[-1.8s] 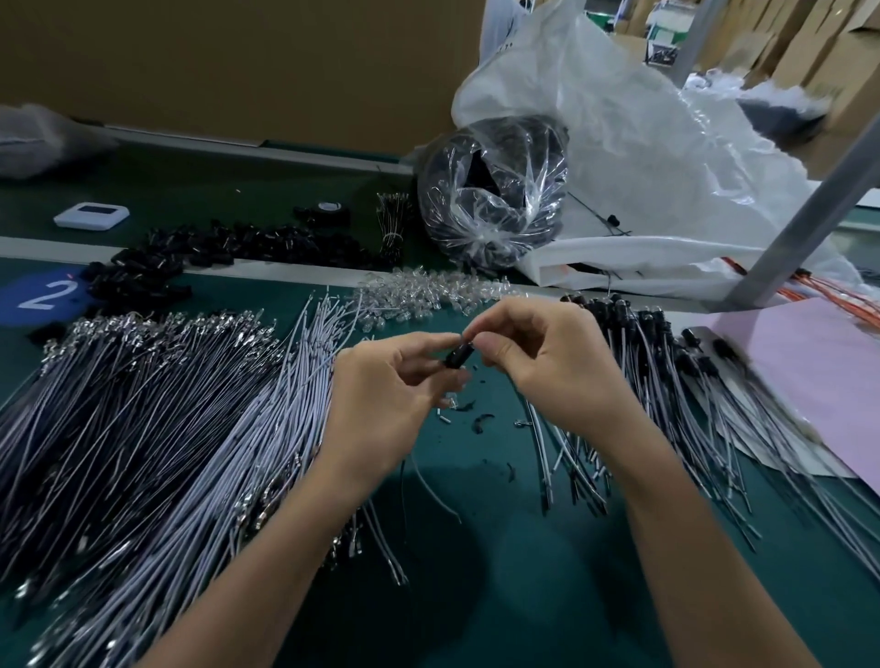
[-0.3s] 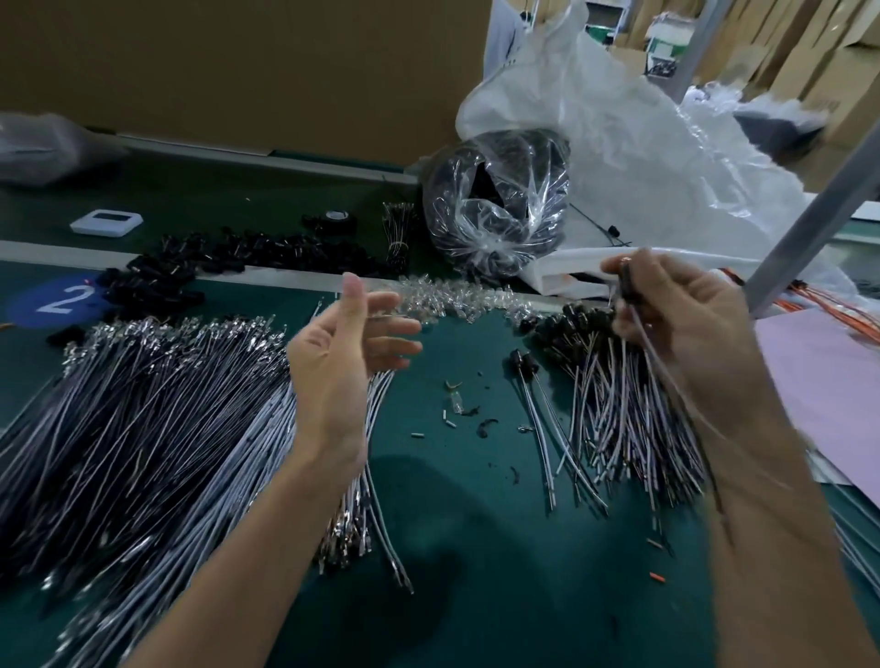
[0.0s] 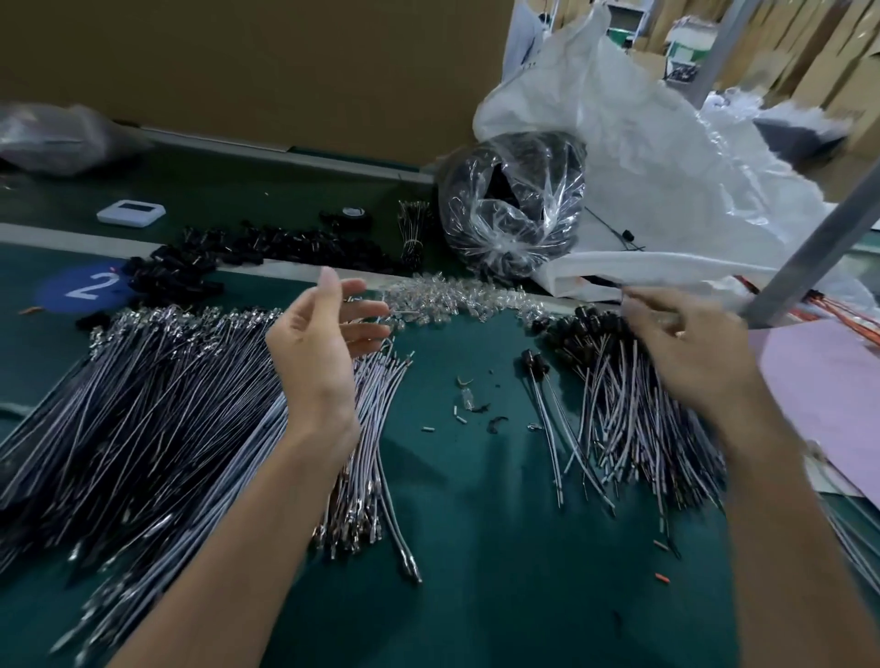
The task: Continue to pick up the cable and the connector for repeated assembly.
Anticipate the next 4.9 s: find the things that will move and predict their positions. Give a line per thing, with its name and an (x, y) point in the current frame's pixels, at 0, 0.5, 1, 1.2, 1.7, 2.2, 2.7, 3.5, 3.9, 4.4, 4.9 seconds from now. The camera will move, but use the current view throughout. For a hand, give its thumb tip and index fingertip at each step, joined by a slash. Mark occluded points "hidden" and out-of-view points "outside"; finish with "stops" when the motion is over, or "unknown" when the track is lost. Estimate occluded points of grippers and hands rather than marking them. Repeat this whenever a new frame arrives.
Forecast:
light gray wire: hidden hidden (396, 382) (401, 369) (458, 321) (451, 436) (541, 421) (504, 411) (527, 410) (520, 414) (533, 392)
black wire: hidden hidden hidden hidden hidden hidden hidden hidden (510, 424) (508, 417) (515, 397)
left hand: (326, 271)/(364, 285) (338, 281)/(358, 288) (352, 298)/(372, 300) (406, 314)/(412, 303) (454, 334)/(460, 311) (503, 354)/(500, 334) (241, 378)/(226, 369) (349, 296)/(347, 297) (521, 372)/(529, 374) (514, 367)/(522, 360) (469, 337)/(475, 322)
right hand: (620, 302)/(622, 290) (401, 360)/(419, 375) (402, 344)/(401, 347) (426, 306)/(423, 310) (458, 304)/(455, 321) (499, 317)/(493, 322) (539, 318)/(532, 323) (496, 345)/(492, 339) (524, 331)/(520, 328) (501, 335)/(496, 329) (530, 322)/(527, 317)

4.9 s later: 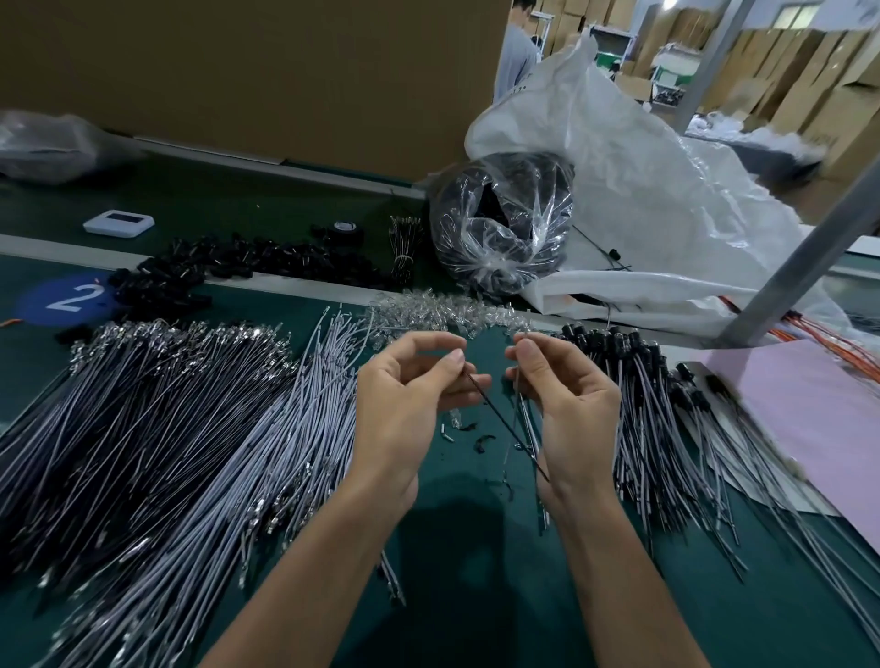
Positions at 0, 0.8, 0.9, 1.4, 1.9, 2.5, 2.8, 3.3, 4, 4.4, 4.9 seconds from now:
light gray wire: (520, 413) (523, 452) (534, 413) (476, 361) (463, 355) (468, 355) (469, 352) (477, 348) (467, 347) (478, 346) (502, 339)
black wire: (502, 417) (533, 379) (534, 386) (475, 370) (461, 363) (469, 361) (470, 359) (477, 355) (460, 354) (466, 355) (489, 348)
black connector: hidden hidden hidden hidden hidden hidden hidden hidden (408, 309) (425, 329) (456, 335)
left hand: (457, 357)/(463, 342) (528, 420)/(530, 425) (505, 396)/(515, 382) (468, 349)/(469, 342) (454, 336)/(452, 333) (369, 290)/(390, 267) (352, 276)/(369, 267) (342, 275)/(361, 269) (396, 315)/(406, 296) (410, 331)/(420, 313) (449, 340)/(450, 319)
right hand: (518, 343)/(514, 338) (538, 338)/(531, 340) (535, 340)/(527, 338) (479, 362)/(473, 362) (470, 370)/(466, 370) (486, 367)/(479, 369) (483, 365)/(477, 366) (489, 362)/(484, 364) (478, 362)/(477, 366) (485, 359)/(483, 361) (506, 350)/(505, 348)

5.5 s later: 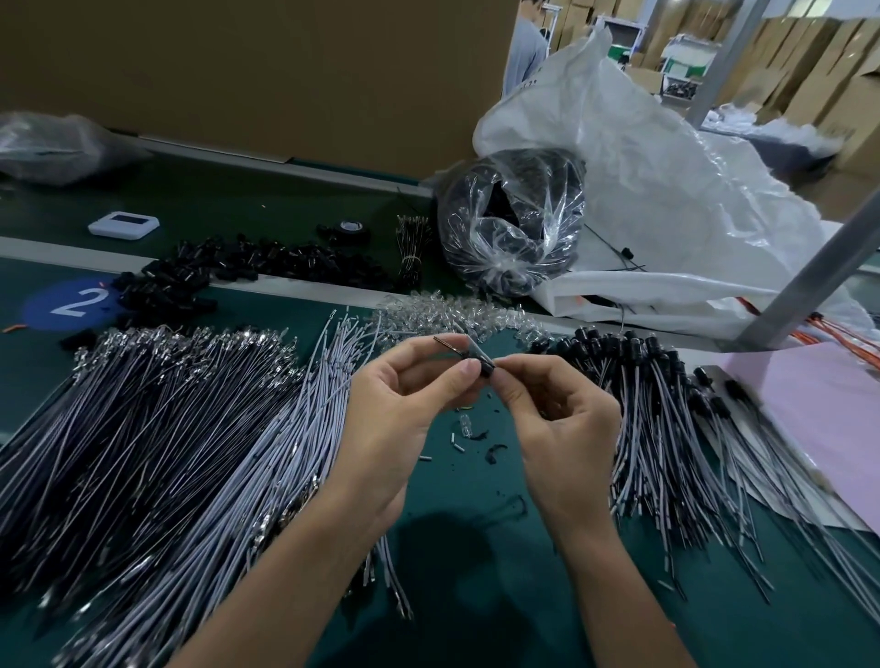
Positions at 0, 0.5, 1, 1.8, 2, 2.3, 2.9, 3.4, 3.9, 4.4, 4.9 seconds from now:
light gray wire: (483, 354) (477, 365) (487, 361) (487, 376) (485, 381) (459, 369) (416, 346) (540, 435) (486, 442) (493, 449) (483, 448)
black wire: (465, 354) (484, 379) (483, 373) (487, 380) (485, 383) (453, 369) (410, 342) (544, 435) (493, 449) (499, 455) (489, 456)
black connector: (483, 366) (429, 344) (449, 355) (475, 374) (477, 379) (479, 385) (484, 377) (530, 347) (449, 352) (461, 371) (456, 376)
left hand: (477, 368)/(472, 342) (418, 347)/(416, 330) (441, 359)/(438, 342) (471, 376)/(464, 359) (477, 380)/(467, 362) (479, 379)/(475, 368) (329, 307)/(338, 312) (438, 344)/(451, 353) (454, 358)/(464, 342) (461, 357)/(466, 335) (459, 360)/(455, 346)
right hand: (492, 369)/(493, 365) (503, 368)/(501, 372) (511, 362)/(505, 374) (489, 375)/(487, 378) (481, 384)/(487, 368) (474, 391)/(485, 368) (482, 388)/(488, 372) (540, 360)/(524, 340) (452, 403)/(451, 394) stops

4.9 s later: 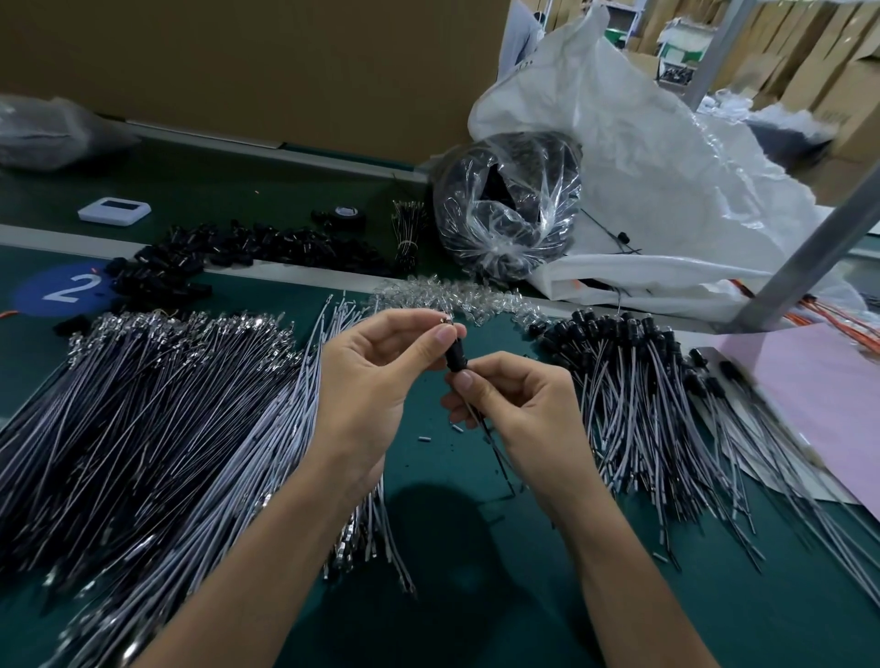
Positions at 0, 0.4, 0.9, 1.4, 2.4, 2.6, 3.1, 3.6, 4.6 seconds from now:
black connector: (455, 354) (455, 350) (454, 351) (456, 352) (456, 363) (454, 365) (468, 342) (467, 333) (460, 321)
left hand: (458, 336)/(454, 324) (443, 329)/(449, 308) (444, 342)/(450, 324) (448, 339)/(452, 322) (458, 351)/(457, 340) (452, 352)/(448, 347) (484, 367)/(488, 336) (479, 355)/(490, 330) (474, 347)/(486, 328)
right hand: (453, 376)/(449, 379) (460, 371)/(451, 378) (459, 371)/(453, 365) (459, 371)/(453, 365) (456, 375)/(447, 369) (454, 376)/(444, 372) (468, 358)/(463, 378) (464, 355)/(455, 370) (453, 367)/(442, 372)

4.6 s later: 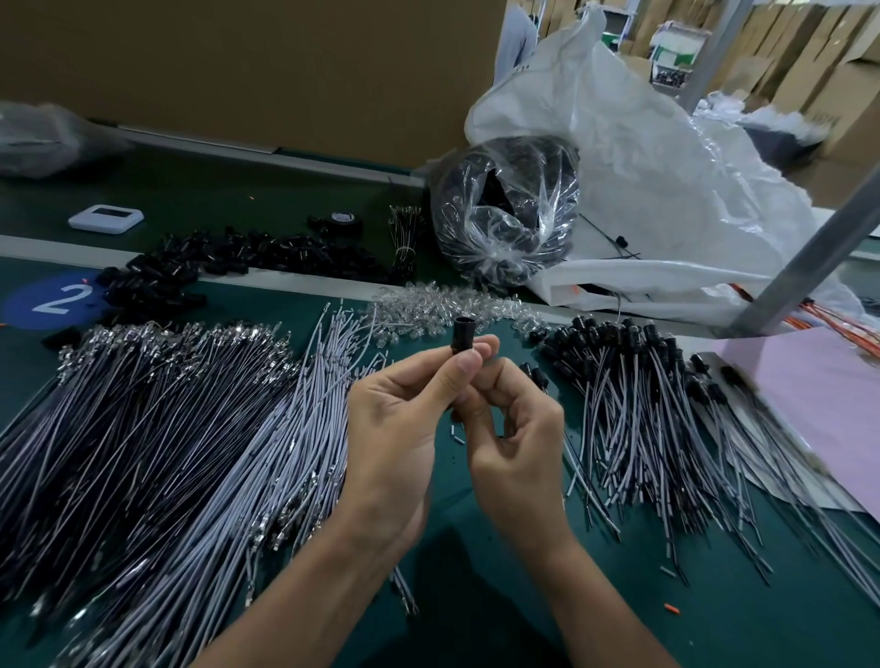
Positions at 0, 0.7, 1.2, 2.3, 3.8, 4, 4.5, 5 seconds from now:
black connector: (463, 335) (470, 362) (468, 354) (467, 359) (455, 349) (461, 354) stops
left hand: (479, 364)/(490, 342) (498, 386)/(501, 362) (502, 384)/(496, 329) (493, 372)/(494, 353) (472, 363)/(481, 341) (478, 371)/(483, 350) stops
right hand: (455, 380)/(444, 386) (460, 374)/(444, 356) (461, 380)/(461, 402) (476, 379)/(464, 392) (459, 382)/(459, 375) (466, 383)/(467, 381) stops

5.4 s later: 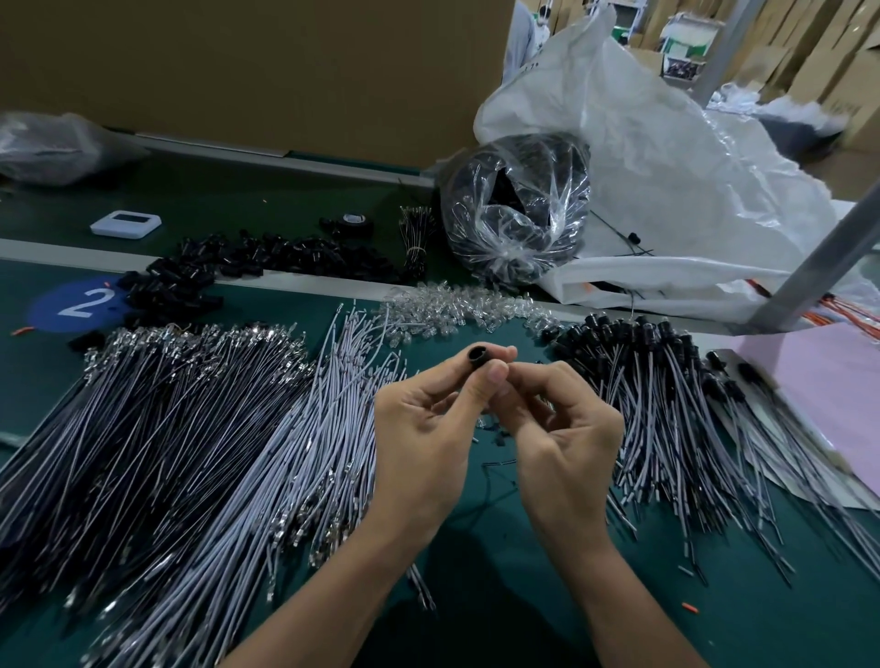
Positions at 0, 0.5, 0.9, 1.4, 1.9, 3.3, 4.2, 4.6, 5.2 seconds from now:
left hand: (498, 370)/(508, 351) (499, 373)/(515, 354) (486, 362)/(498, 340) (489, 361)/(503, 341) (491, 357)/(498, 330) (503, 374)/(503, 347) (492, 367)/(495, 338) (499, 376)/(502, 354) (504, 383)/(508, 359)
right hand: (490, 377)/(488, 376) (498, 377)/(496, 369) (481, 373)/(483, 357) (477, 379)/(477, 374) (478, 375)/(482, 361) (472, 381)/(466, 386) (472, 388)/(466, 397) (479, 392)/(468, 394) (482, 394)/(472, 392)

